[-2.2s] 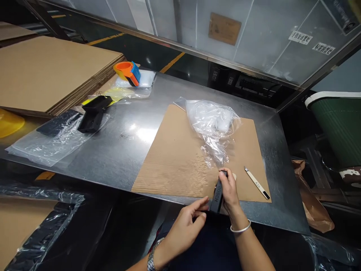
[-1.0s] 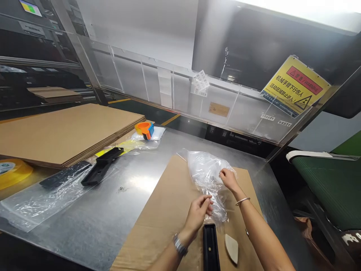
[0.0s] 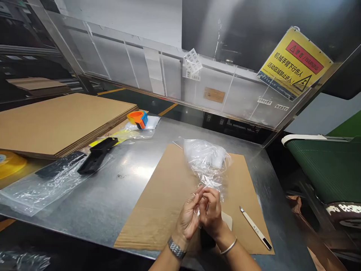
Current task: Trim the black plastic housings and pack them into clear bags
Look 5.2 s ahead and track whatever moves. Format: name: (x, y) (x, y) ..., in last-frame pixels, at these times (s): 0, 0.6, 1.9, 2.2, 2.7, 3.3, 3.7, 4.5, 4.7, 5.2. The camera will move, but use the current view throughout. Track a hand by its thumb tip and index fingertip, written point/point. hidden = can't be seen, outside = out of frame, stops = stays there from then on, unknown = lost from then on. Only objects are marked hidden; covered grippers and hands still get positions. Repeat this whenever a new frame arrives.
black plastic housing: (206, 239) (206, 239) (196, 238) (185, 251) (185, 247) (186, 246) (200, 243) (203, 235) (202, 238) (199, 256)
small clear plastic bag: (201, 197) (194, 212) (175, 200) (184, 205) (185, 205) (184, 204) (185, 210) (191, 199) (194, 200) (186, 211)
left hand: (199, 195)/(201, 188) (186, 208)/(186, 203) (170, 208)/(174, 211) (180, 203)/(184, 208) (175, 205)/(180, 207) (175, 207)/(179, 208) (182, 223)/(185, 219) (186, 199)/(188, 202) (192, 214)/(191, 215) (185, 226)/(189, 225)
right hand: (205, 200)/(204, 194) (208, 212)/(213, 218) (207, 232)/(197, 225) (197, 247)/(189, 238) (198, 251)/(190, 236) (199, 253)/(191, 234) (210, 259)/(207, 232) (205, 240)/(206, 222) (207, 245)/(206, 225) (207, 267)/(205, 241)

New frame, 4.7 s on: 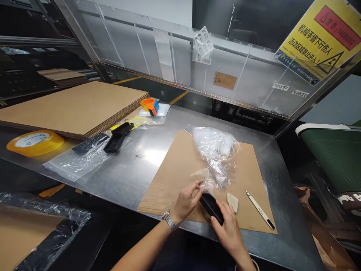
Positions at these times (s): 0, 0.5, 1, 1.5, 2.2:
black plastic housing: (212, 208) (210, 223) (203, 212) (201, 212) (195, 205)
small clear plastic bag: (204, 179) (196, 189) (185, 190) (191, 187) (192, 204)
left hand: (202, 190)/(201, 192) (196, 201)/(198, 201) (192, 202)/(193, 202) (195, 204)/(198, 206) (191, 195)/(192, 199)
right hand: (215, 218)/(215, 202) (215, 234)/(213, 215) (207, 227)/(206, 210) (210, 227)/(205, 210) (201, 208)/(197, 197)

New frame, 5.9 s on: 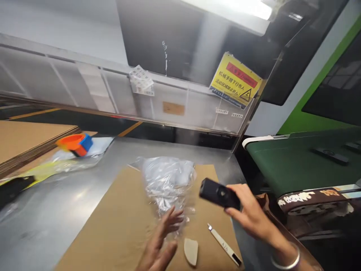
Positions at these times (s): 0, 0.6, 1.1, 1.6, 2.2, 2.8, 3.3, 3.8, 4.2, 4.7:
black plastic housing: (220, 195) outside outside outside outside outside outside outside outside outside
cream wedge-shaped pad: (191, 251) (191, 251) outside outside outside outside outside outside outside outside
left hand: (170, 242)/(171, 212) outside outside unknown
right hand: (229, 206)/(227, 189) (206, 240)/(208, 226) outside outside outside outside outside outside outside outside

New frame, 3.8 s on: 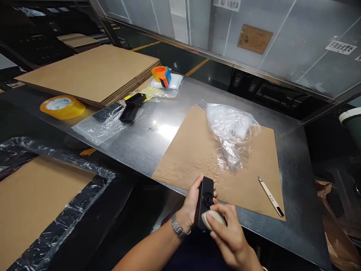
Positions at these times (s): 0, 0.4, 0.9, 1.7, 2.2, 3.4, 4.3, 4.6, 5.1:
black plastic housing: (205, 203) (207, 209) (210, 213) (214, 230) (216, 241) (203, 189) (199, 191) stops
cream wedge-shaped pad: (213, 219) (215, 207) (214, 212) (246, 187) stops
cream utility knife: (271, 196) (271, 196) (271, 196) (271, 196) (271, 196) (268, 192) (224, 225) (223, 225) (221, 226)
left hand: (204, 175)/(215, 182) (203, 180)/(212, 182) (210, 185)/(216, 189) (227, 214)/(225, 213) (229, 232)/(225, 232) (197, 169)/(213, 176) (186, 172)/(197, 162) stops
right hand: (214, 236)/(203, 219) (217, 223)/(205, 209) (217, 223)/(205, 210) (231, 212)/(226, 202) (227, 234)/(222, 227) (267, 195)/(267, 190) (227, 233)/(225, 210) (226, 233)/(223, 212) (224, 234)/(222, 213)

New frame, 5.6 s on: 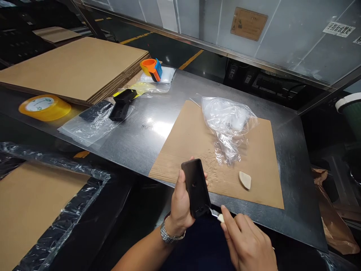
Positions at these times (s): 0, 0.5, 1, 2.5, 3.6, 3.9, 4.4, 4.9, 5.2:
black plastic housing: (196, 187) (198, 188) (202, 193) (190, 189) (185, 188) (186, 188) (188, 189) stops
cream utility knife: (222, 218) (226, 215) (221, 211) (212, 225) (215, 221) (211, 220) (211, 225) stops
left hand: (183, 169)/(194, 159) (190, 169)/(207, 176) (195, 170)/(210, 172) (169, 184)/(181, 162) (162, 184)/(173, 166) (162, 183)/(175, 166) (165, 186)/(179, 165) (167, 190)/(181, 167) (166, 190)/(179, 167)
right hand: (225, 225)/(222, 206) (229, 222)/(226, 202) (212, 217)/(214, 220) (215, 222)/(219, 237) (216, 228)/(212, 237) (217, 235)/(210, 211) (213, 232)/(209, 243) (213, 233)/(210, 244) (211, 233)/(209, 248)

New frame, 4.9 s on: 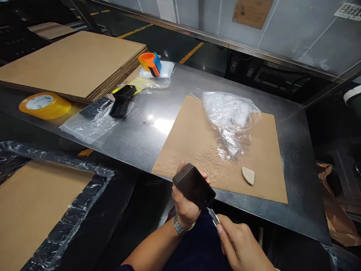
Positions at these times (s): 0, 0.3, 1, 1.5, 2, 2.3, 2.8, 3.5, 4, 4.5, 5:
black plastic housing: (194, 186) (194, 186) (191, 183) (207, 186) (201, 184) (186, 185) (182, 187) (180, 193) (181, 192) (182, 190) (195, 181)
cream utility knife: (217, 221) (215, 221) (223, 220) (220, 238) (228, 214) (216, 218) (211, 217) (209, 218) (210, 218) (211, 218) (221, 206)
left hand: (171, 186)/(184, 162) (170, 186)/(182, 162) (170, 174)/(181, 158) (194, 169)/(213, 174) (185, 170)/(202, 167) (161, 186)/(171, 165) (154, 196)/(162, 170) (153, 200)/(156, 178) (156, 197)/(158, 176) (158, 195)/(162, 173) (179, 167)/(194, 161)
right hand: (218, 227)/(215, 238) (216, 228)/(214, 242) (222, 226)/(213, 220) (214, 219)/(208, 214) (228, 224)/(219, 212) (220, 223)/(218, 207) (216, 222)/(214, 206) (218, 224)/(213, 207) (220, 223)/(212, 208) (221, 225)/(213, 208) (236, 215)/(224, 195)

